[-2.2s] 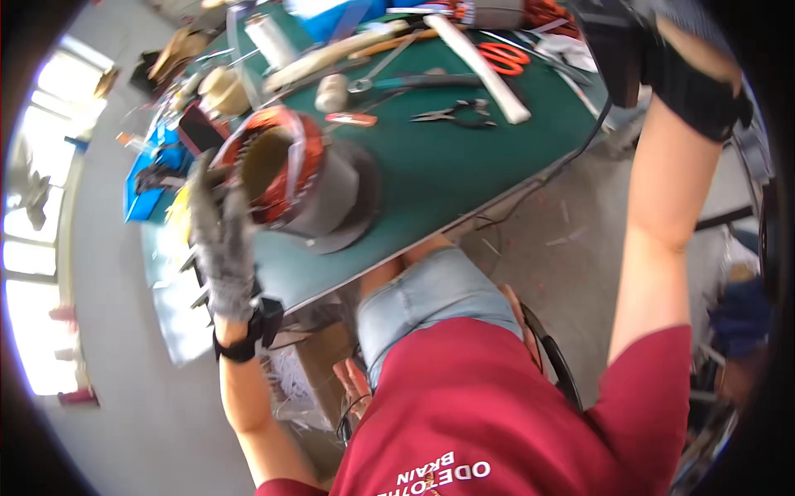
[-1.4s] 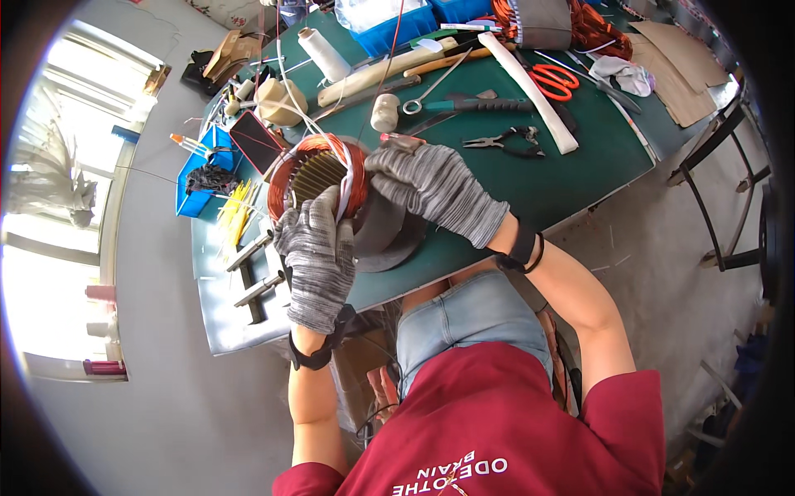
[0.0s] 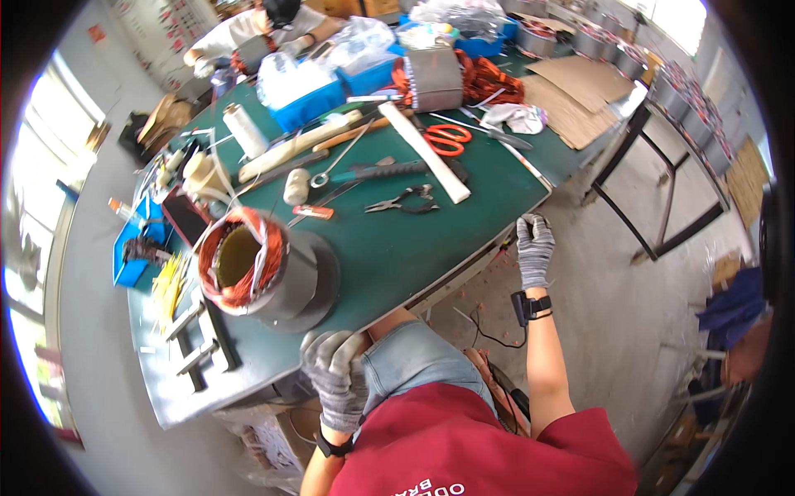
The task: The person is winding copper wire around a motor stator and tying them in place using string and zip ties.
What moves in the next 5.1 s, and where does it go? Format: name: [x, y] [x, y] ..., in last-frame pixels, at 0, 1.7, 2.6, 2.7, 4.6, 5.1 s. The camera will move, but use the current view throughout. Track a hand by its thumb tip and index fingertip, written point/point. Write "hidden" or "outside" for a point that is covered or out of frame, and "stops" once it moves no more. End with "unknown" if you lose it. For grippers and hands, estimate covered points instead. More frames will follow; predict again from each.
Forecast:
spool of white string: [246, 131] [238, 131] [562, 82] [568, 76] [570, 101] [570, 101]
length of white string: hidden hidden [555, 137] [557, 133] hidden [734, 303]
left hand: [356, 351]/[357, 339] [285, 373]/[298, 370] [534, 182]/[534, 163] [544, 191]/[546, 167] [189, 449]/[164, 414] [236, 493]/[216, 476]
right hand: [521, 222]/[524, 220] [253, 126]/[245, 115] [598, 62]/[589, 69] [602, 62]/[595, 68] [674, 5]/outside [626, 46]/[612, 39]

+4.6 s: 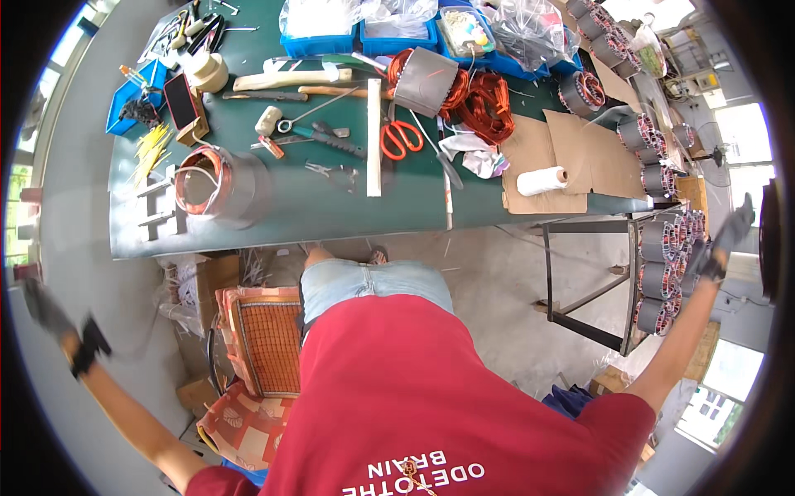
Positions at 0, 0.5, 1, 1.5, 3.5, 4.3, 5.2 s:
spool of white string: [542, 181] [542, 181] [542, 181] [542, 181] [542, 181] [344, 85] [257, 47]
orange-handled scissors: [397, 135] [397, 135] [397, 135] [397, 135] [500, 233] [410, 159] [410, 159]
length of white string: hidden [391, 423] [426, 229] [454, 213] [480, 200] [318, 223] [291, 179]
left hand: [149, 294]/[142, 275] [157, 317]/[149, 302] [391, 236]/[390, 245] [459, 224]/[459, 217] [460, 193]/[462, 194] [314, 246]/[316, 249] [286, 203]/[291, 203]
right hand: [738, 230]/[747, 222] [631, 208]/[629, 189] [457, 184]/[452, 173] [466, 199]/[466, 191] [487, 220]/[483, 222] [383, 83]/[395, 53] [290, 61]/[289, 67]

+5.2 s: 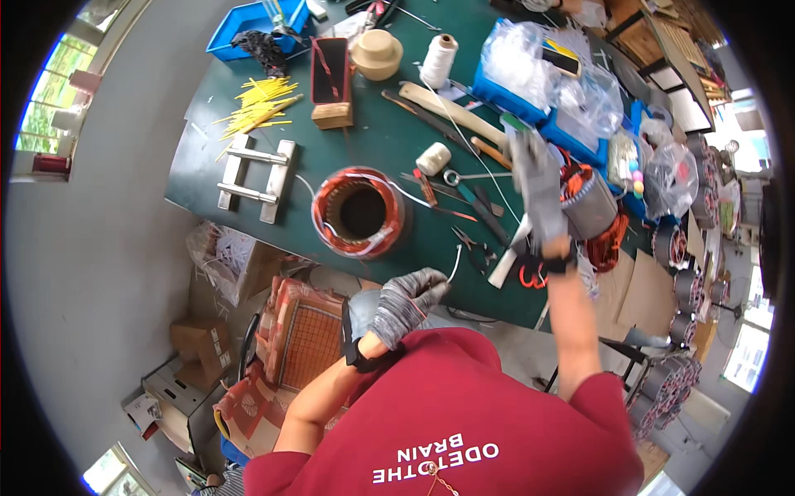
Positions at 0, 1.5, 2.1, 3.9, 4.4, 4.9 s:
length of white string: [455, 263] [505, 380] [508, 388] [470, 339] [451, 349] [530, 368]
left hand: [444, 289]/[443, 285] [492, 387]/[498, 386] [491, 392]/[507, 392] [288, 312]/[302, 291] [104, 279]/[109, 287] [414, 353]/[426, 335]
right hand: [507, 138]/[500, 141] [507, 386]/[509, 376] [509, 393]/[513, 383] [539, 342]/[531, 330] [601, 327]/[602, 326] [588, 331]/[581, 330]

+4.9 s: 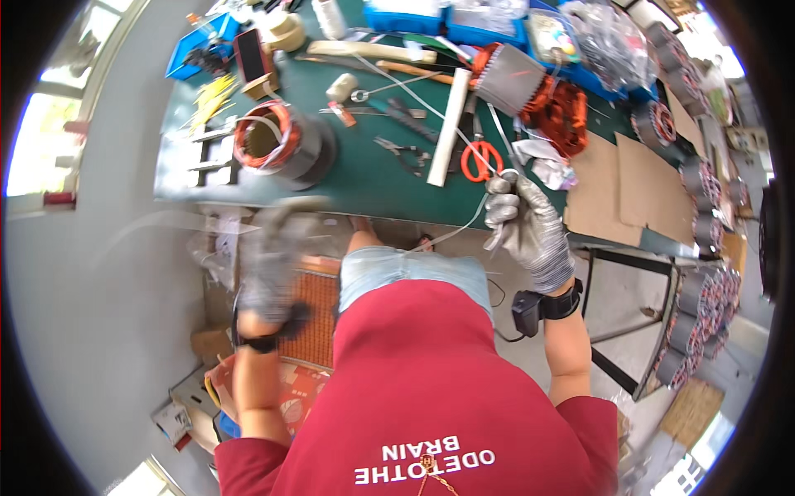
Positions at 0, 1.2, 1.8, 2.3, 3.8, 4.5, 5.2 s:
red lighter: [342, 114] [342, 114] [342, 114] [342, 114] [342, 114] [302, 174] [256, 261]
length of white string: [453, 232] [343, 229] [411, 236] [321, 233] [296, 216] [241, 193] [233, 235]
left hand: [301, 231]/[307, 209] [413, 229]/[422, 230] [384, 254]/[393, 264] [376, 238]/[387, 243] [359, 229]/[357, 212] [234, 247]/[229, 241] [256, 299]/[243, 274]
right hand: [530, 177]/[518, 177] [444, 175]/[431, 168] [490, 165]/[486, 157] [408, 255]/[406, 245] [377, 212]/[375, 215] [350, 124]/[340, 104] [273, 279]/[268, 275]

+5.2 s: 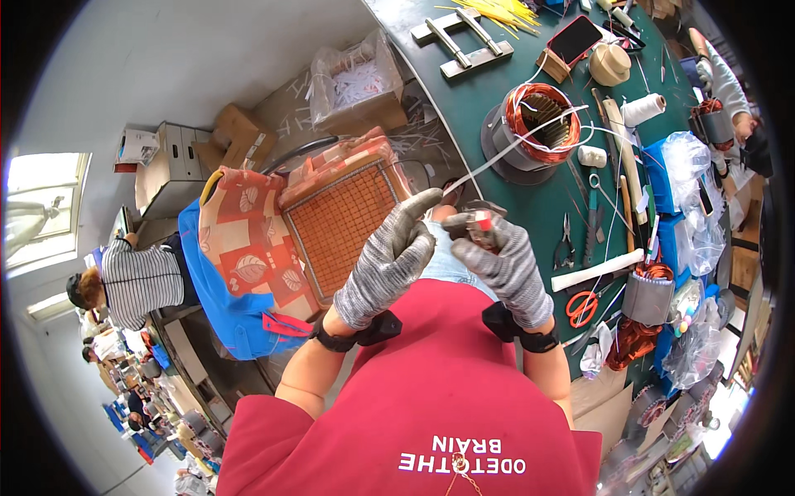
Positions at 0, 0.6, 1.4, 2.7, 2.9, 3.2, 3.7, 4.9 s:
red lighter: [483, 228] [475, 269] [444, 272] [439, 265] stops
length of white string: [478, 170] [434, 190] [445, 209] [447, 209] [448, 208] [452, 208] [455, 211] [456, 215]
left hand: [429, 237]/[434, 196] [434, 261]/[435, 253] [420, 263]/[420, 257] stops
right hand: [459, 243]/[455, 230] [478, 245]/[459, 268] [441, 242]/[433, 280] [434, 243]/[422, 273] [433, 243]/[423, 271] [432, 246]/[423, 272] [436, 242]/[428, 269] [427, 249]/[422, 272]

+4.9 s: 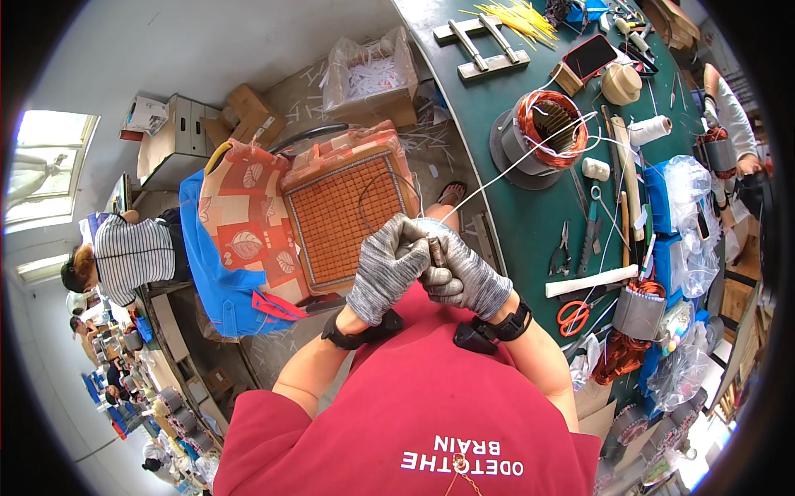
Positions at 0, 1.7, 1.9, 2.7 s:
red lighter: [437, 253] [580, 222] stops
length of white string: [462, 203] [502, 272] [525, 268] [489, 235]
left hand: [422, 244]/[421, 244] [373, 209]/[376, 200] unknown
right hand: [431, 234]/[423, 257] [594, 292]/[589, 282] [580, 271]/[577, 266] [549, 325]/[552, 326]

